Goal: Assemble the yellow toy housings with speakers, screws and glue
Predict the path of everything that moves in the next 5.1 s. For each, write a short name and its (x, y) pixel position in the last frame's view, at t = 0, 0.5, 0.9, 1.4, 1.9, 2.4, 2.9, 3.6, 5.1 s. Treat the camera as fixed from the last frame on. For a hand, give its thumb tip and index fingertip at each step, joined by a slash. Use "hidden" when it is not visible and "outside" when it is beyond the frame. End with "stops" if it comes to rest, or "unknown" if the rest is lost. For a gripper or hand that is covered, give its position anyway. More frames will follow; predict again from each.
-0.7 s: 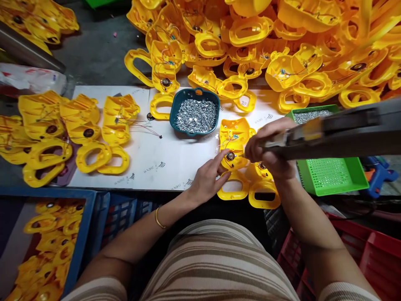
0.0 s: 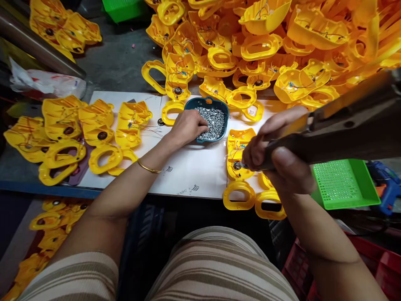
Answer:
grey electric screwdriver: hidden (273, 140) hidden (259, 184) (250, 188) (244, 183) (259, 171) (271, 157) outside
yellow toy housing with handle: (269, 188) (269, 188) (269, 188) (269, 188) (269, 188) (269, 188) (269, 188) (269, 188) (286, 173)
left hand: (208, 129)/(208, 129) (208, 120)/(208, 122) (221, 163)/(222, 163) (226, 177)/(228, 166) (224, 180)/(230, 179) (226, 181)/(231, 186) (226, 180)/(225, 169) (239, 190)/(233, 182) (251, 220)/(277, 201)
right hand: (271, 156)/(267, 136) (235, 159)/(235, 138) (295, 184)/(282, 160) (284, 182)/(275, 166) (274, 189)/(266, 168) (257, 186)/(254, 170) (281, 171)/(270, 157) (252, 163)/(252, 150) outside

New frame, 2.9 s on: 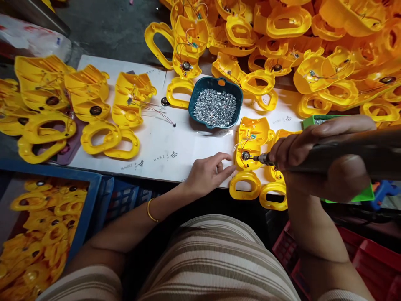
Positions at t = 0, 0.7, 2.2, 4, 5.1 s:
grey electric screwdriver: hidden (323, 141) outside outside outside
blue hot glue gun: (385, 191) (385, 191) (385, 191) hidden (365, 224)
yellow toy housing with handle: (249, 155) (249, 154) (250, 148) (250, 133) (250, 133)
yellow toy housing with handle: (276, 171) (276, 171) (312, 169) (263, 174) (253, 169)
left hand: (236, 169)/(234, 159) (246, 180)/(239, 172) (254, 210)/(283, 193) (237, 186)/(253, 168) (288, 193)/(293, 163)
right hand: (342, 159)/(325, 142) (283, 151)/(282, 137) outside outside/(390, 264) (320, 226)/(304, 219)

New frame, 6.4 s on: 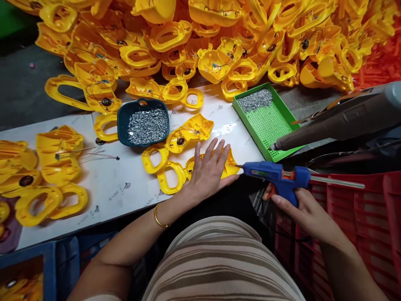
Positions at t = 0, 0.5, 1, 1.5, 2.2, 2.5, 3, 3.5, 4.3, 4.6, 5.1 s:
blue hot glue gun: (279, 176) (252, 136) (245, 131) (243, 131) (243, 129) (259, 144) (387, 157) (304, 119) stops
left hand: (238, 175)/(231, 148) (216, 141)/(203, 116) (216, 144)/(205, 118) (216, 143)/(206, 117) (216, 144)/(205, 117) (215, 142)/(203, 116) (214, 142)/(210, 111) (204, 176)/(192, 156) (205, 180)/(193, 160) (212, 176)/(208, 158) (234, 169)/(237, 166)
right hand: (273, 197)/(268, 197) (245, 151)/(246, 160) (241, 145)/(239, 150) (240, 144)/(241, 152) (239, 144)/(242, 153) (255, 163)/(251, 164) (361, 158)/(341, 162) (340, 140)/(329, 146) (216, 161)/(216, 161) (240, 170)/(240, 167) (240, 166)/(236, 164)

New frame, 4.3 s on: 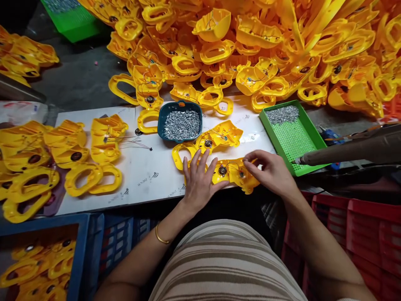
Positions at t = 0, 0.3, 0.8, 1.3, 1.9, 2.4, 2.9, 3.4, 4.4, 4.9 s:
yellow toy housing with handle: (224, 171) (229, 171) (230, 169) (228, 171) (226, 172) (217, 184) (211, 193) (206, 185) (206, 177) (206, 177)
left hand: (226, 180)/(218, 160) (236, 177)/(234, 160) (259, 174)/(261, 172) (256, 172)/(254, 175) (256, 173)/(253, 175) (247, 187)/(247, 187) (243, 184)/(242, 172) (232, 174)/(231, 157) (235, 134)/(235, 136) (233, 136)/(231, 140)
right hand: (243, 163)/(243, 164) (265, 175)/(263, 173) (267, 172)/(261, 170) (266, 176)/(261, 166) (261, 176)/(254, 167) (252, 188)/(244, 182) (239, 183)/(232, 177) (228, 130)/(227, 130) (239, 128)/(237, 131) (240, 132)/(233, 133)

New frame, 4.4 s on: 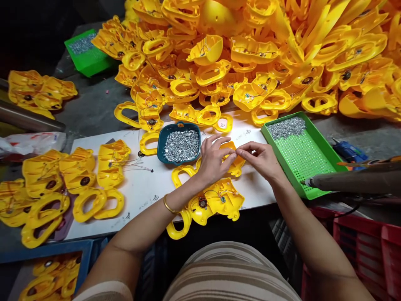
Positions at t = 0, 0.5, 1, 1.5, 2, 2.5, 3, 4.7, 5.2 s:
yellow toy housing with handle: (212, 166) (212, 165) (211, 164) (209, 165) (210, 167) (210, 165) (207, 201) outside hidden
yellow toy housing with handle: (206, 203) (206, 203) (206, 203) (206, 203) (206, 203) (206, 203) (208, 215) outside hidden
left hand: (235, 154)/(236, 156) (234, 156)/(232, 159) (234, 156)/(233, 158) (231, 155)/(230, 157) (235, 152)/(238, 143) (237, 145)/(239, 139) (192, 228)/(191, 181) outside/(347, 274) (354, 291)/(326, 260)
right hand: (237, 151)/(237, 152) (240, 152)/(234, 151) (239, 151)/(233, 157) (233, 150)/(230, 156) (235, 147)/(229, 150) (236, 141)/(229, 141) (232, 190)/(224, 181) outside unknown

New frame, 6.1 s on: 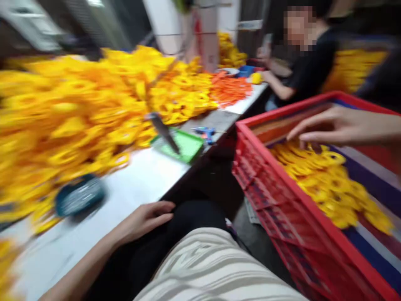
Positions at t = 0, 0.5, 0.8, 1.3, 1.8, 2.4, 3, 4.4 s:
yellow toy housing with handle: outside outside outside outside outside (116, 204) (108, 193) (105, 193)
yellow toy housing with handle: outside outside outside outside (48, 258) (152, 177) (150, 179) (150, 179)
small round black speaker: (38, 242) (38, 242) (38, 242) (38, 242) (109, 204) (171, 171) (176, 173) (153, 185)
left hand: (172, 215)/(178, 210) outside outside outside outside/(23, 296) (120, 229)/(128, 215) (134, 199)/(135, 193) (136, 182)/(142, 186)
right hand: (292, 142)/(284, 141) (56, 274)/(64, 275) outside outside (78, 272)/(81, 271) (164, 192)/(164, 189) (169, 175)/(169, 174) (144, 181)/(143, 179)

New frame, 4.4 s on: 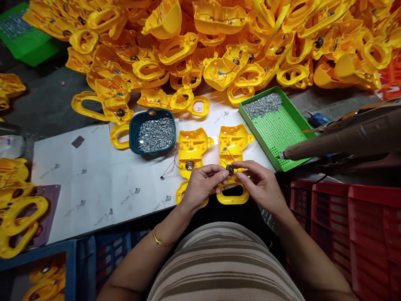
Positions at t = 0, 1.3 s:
left hand: (231, 173)/(227, 174) (226, 143)/(222, 134)

